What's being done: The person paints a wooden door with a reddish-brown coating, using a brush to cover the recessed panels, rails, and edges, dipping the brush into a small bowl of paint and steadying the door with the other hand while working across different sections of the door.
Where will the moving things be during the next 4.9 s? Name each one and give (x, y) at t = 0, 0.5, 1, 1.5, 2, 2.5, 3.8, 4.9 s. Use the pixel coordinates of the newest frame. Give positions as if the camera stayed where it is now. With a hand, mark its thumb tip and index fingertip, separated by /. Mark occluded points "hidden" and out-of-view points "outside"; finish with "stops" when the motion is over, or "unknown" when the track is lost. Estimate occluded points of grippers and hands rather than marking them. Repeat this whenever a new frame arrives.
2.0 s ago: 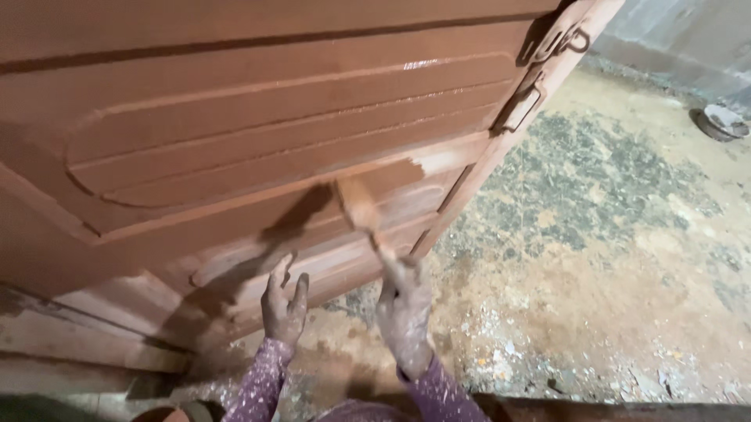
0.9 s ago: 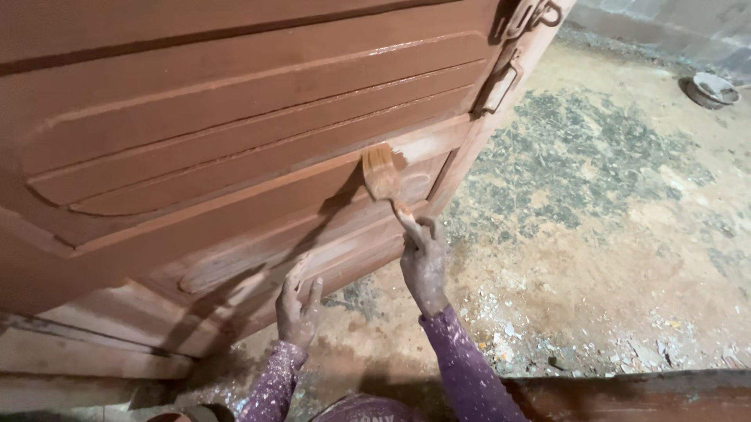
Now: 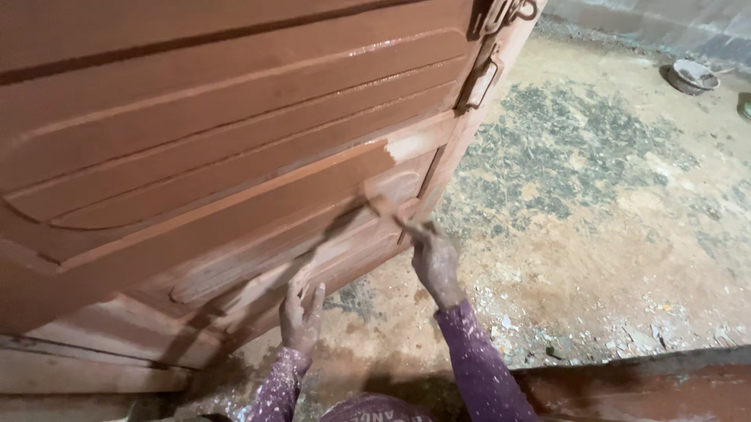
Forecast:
wooden-handled paintbrush: (391, 211) (391, 214) (399, 189) (415, 172) (415, 173) (409, 182) (273, 259) (407, 194)
left hand: (320, 287)/(307, 265) (317, 290)/(304, 267) (318, 290)/(305, 268) (326, 289)/(314, 268) (328, 291)/(318, 272) (330, 290)/(319, 271) (299, 300)/(287, 281) (271, 314)/(260, 294)
right hand: (415, 235)/(402, 218) (420, 239)/(406, 224) (424, 233)/(422, 210) (431, 218)/(434, 198) (428, 220)/(432, 196) (427, 221)/(426, 199) (311, 294)/(304, 275) (413, 226)/(412, 207)

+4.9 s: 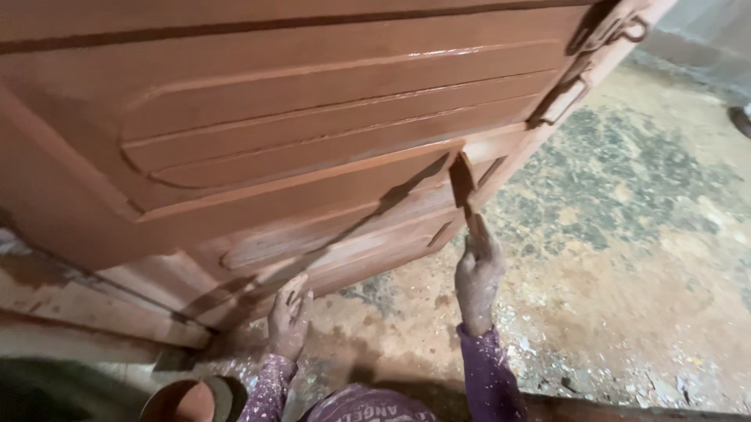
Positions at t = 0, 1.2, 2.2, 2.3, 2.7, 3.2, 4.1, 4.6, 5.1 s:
wooden-handled paintbrush: (468, 202) (373, 232) (441, 210) (395, 219) (220, 262) (166, 255) (261, 234) (301, 243) (422, 210)
left hand: (310, 295)/(301, 274) (255, 295)/(264, 281) (209, 297)/(176, 274) (203, 307)/(167, 281) (155, 356)/(111, 334) (146, 363)/(104, 345) (185, 337)/(155, 315) (231, 330)/(209, 304) (282, 338)/(263, 307)
right hand: (468, 234)/(472, 215) (393, 268)/(387, 253) (430, 251)/(436, 234) (392, 250)/(406, 230) (207, 321)/(228, 270) (198, 337)/(203, 279) (309, 278)/(304, 258) (325, 285)/(331, 265) (440, 256)/(444, 233)

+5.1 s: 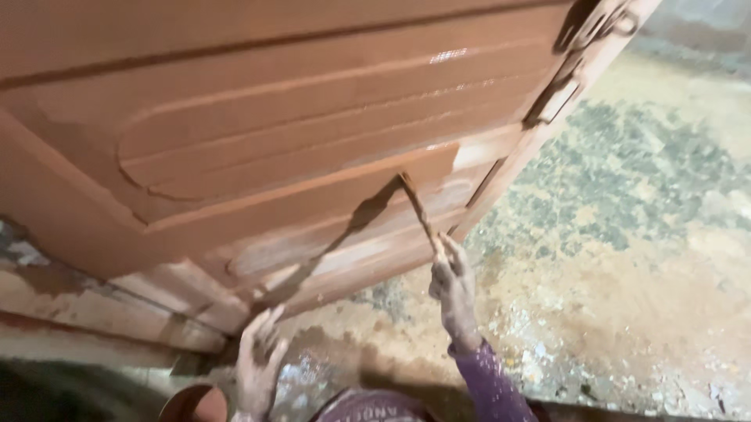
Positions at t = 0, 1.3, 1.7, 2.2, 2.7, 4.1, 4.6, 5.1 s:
wooden-handled paintbrush: (421, 215) (395, 218) (456, 208) (229, 263) (317, 242) (345, 248) (415, 218) (454, 206)
left hand: (285, 343)/(266, 313) (310, 334)/(299, 301) (305, 334)/(288, 302) (244, 350)/(227, 330) (205, 352)/(204, 334) (317, 323)/(310, 302) (323, 313)/(315, 283) (340, 300)/(336, 264)
right hand: (440, 261)/(444, 237) (415, 252)/(418, 230) (458, 251)/(460, 230) (251, 303)/(251, 281) (339, 286)/(338, 255) (384, 294)/(384, 269) (429, 262)/(432, 239) (461, 246)/(464, 223)

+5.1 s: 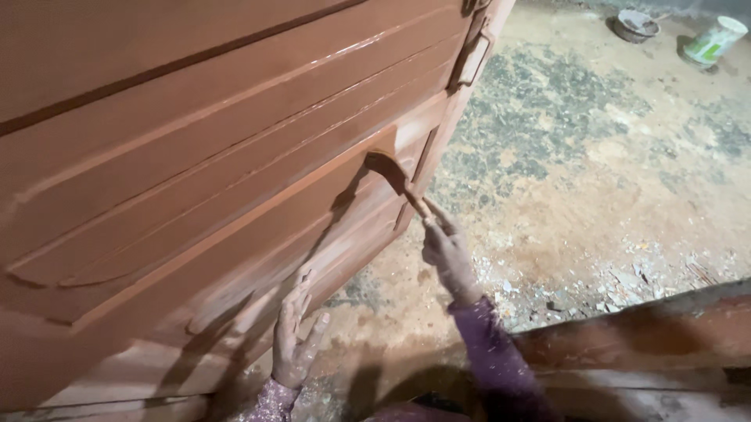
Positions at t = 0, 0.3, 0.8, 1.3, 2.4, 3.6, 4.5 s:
wooden-handled paintbrush: (405, 188) (369, 223) (413, 189) (424, 179) (402, 196) (426, 173) (407, 186)
left hand: (324, 317)/(307, 282) (360, 291)/(346, 260) (396, 272)/(377, 240) (405, 254)/(383, 225) (409, 238)/(390, 213) (390, 262)/(376, 235) (393, 240)/(376, 207)
right hand: (423, 224)/(419, 201) (403, 251)/(396, 230) (443, 214)/(433, 197) (441, 205)/(437, 187) (436, 210)/(425, 196) (439, 191)/(435, 177) (425, 202)/(416, 187)

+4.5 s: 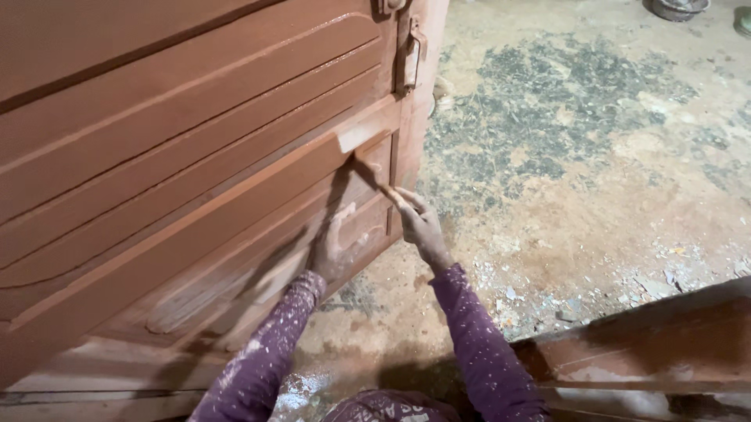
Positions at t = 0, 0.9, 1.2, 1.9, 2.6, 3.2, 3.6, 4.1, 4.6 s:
wooden-handled paintbrush: (380, 183) (404, 171) (418, 165) (441, 161) (442, 164) (446, 158) (398, 187) (424, 178) (366, 214)
left hand: (368, 236)/(352, 205) (361, 222)/(369, 187) (361, 223)/(376, 188) (365, 255)/(380, 197) (360, 268)/(374, 204) (360, 269)/(374, 204) (358, 270)/(367, 214) (360, 269)/(369, 210) (357, 270)/(353, 225)
right hand: (398, 198)/(391, 184) (423, 189)/(417, 175) (431, 189)/(429, 174) (446, 191)/(448, 177) (457, 192)/(457, 180) (464, 183)/(461, 170) (447, 199)/(436, 187) (456, 193)/(447, 183) (408, 236)/(399, 223)

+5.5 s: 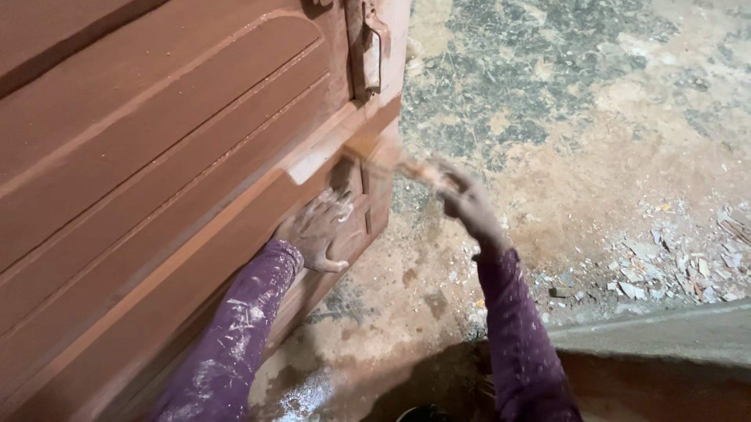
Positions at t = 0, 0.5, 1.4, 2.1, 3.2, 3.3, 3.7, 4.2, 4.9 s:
wooden-handled paintbrush: (397, 163) (407, 151) (427, 130) (458, 103) (381, 162) (334, 210) (436, 112) (400, 129) (419, 99)
left hand: (345, 270)/(343, 206) (345, 269)/(346, 203) (349, 260)/(350, 195) (349, 255)/(349, 193) (355, 252)/(357, 189) (357, 244)/(358, 185) (361, 240)/(361, 180) (387, 266)/(377, 214) (382, 284)/(367, 231)
right hand: (441, 184)/(435, 163) (456, 169)/(444, 152) (445, 167)/(443, 146) (472, 130)/(474, 112) (414, 190)/(411, 169) (382, 237)/(373, 213) (448, 134)/(449, 118) (441, 139)/(435, 122) (446, 121)/(441, 100)

